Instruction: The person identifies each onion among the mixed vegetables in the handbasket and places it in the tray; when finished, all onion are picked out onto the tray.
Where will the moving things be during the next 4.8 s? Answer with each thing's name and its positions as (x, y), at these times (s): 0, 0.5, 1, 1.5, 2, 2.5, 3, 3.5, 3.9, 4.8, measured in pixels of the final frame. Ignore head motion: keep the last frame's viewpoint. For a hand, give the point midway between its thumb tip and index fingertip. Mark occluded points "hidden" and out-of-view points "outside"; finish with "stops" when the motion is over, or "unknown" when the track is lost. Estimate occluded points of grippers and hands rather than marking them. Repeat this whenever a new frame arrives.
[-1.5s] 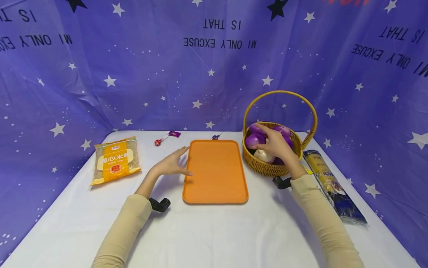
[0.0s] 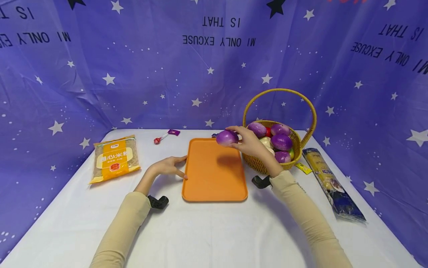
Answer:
purple onion: (227, 138) (207, 143) (198, 140) (200, 146) stops
dark purple onion: (282, 142) (282, 142) (282, 142) (282, 142) (282, 142) (282, 142) (280, 142) (281, 141) (282, 138) (241, 140)
right hand: (227, 137) (206, 141) (197, 140) (203, 142) (216, 143) (250, 143) (275, 142) (280, 143) (283, 139) (242, 141)

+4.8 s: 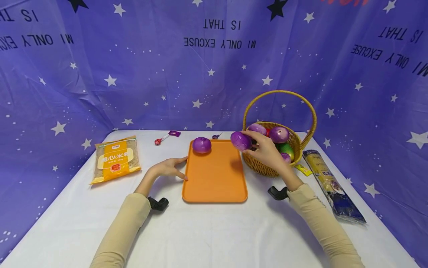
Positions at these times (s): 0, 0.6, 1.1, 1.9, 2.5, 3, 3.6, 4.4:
dark purple onion: (241, 141) (221, 144) stops
right hand: (242, 142) (220, 144) (219, 143) (219, 144) (229, 142) (253, 136) (275, 132) (275, 134)

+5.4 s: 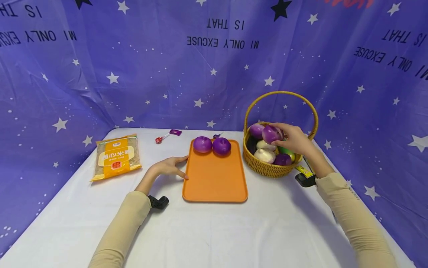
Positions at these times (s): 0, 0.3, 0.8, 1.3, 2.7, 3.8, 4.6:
purple onion with pale patch: (272, 135) (258, 140) (225, 152) (208, 156) (204, 158) stops
right hand: (271, 135) (257, 141) (224, 153) (204, 157) (210, 156) (254, 137) (258, 130)

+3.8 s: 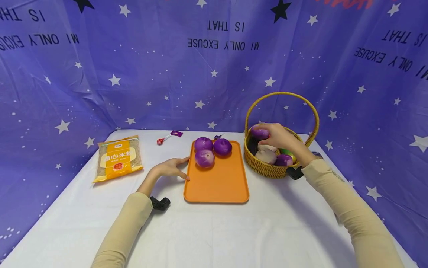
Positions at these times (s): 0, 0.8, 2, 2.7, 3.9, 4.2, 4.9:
light purple onion: (259, 132) (257, 131) (260, 127) (243, 135) (226, 159) stops
right hand: (255, 137) (259, 131) (260, 127) (243, 134) (224, 158) (230, 153) (261, 145)

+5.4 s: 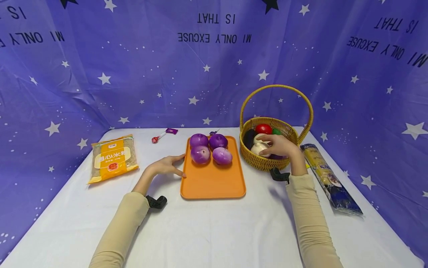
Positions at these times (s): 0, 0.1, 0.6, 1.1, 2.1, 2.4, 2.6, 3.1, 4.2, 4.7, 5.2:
white onion: (261, 148) (261, 148) (261, 146) (248, 141) (206, 172) stops
purple onion: (278, 156) (278, 156) (278, 156) (278, 156) (278, 156) (278, 156) (278, 156) (278, 156) (278, 156) (276, 153) (276, 145)
right hand: (258, 146) (258, 147) (259, 145) (246, 139) (203, 172) (203, 171) (204, 169) (220, 152) (269, 149) (275, 154) (274, 146)

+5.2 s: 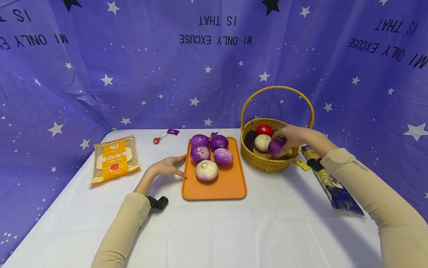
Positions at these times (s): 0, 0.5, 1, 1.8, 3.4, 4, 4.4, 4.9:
purple onion: (277, 146) (258, 142) (237, 157) (229, 164) (232, 163) stops
right hand: (275, 147) (258, 143) (238, 159) (227, 166) (259, 135) (260, 140) stops

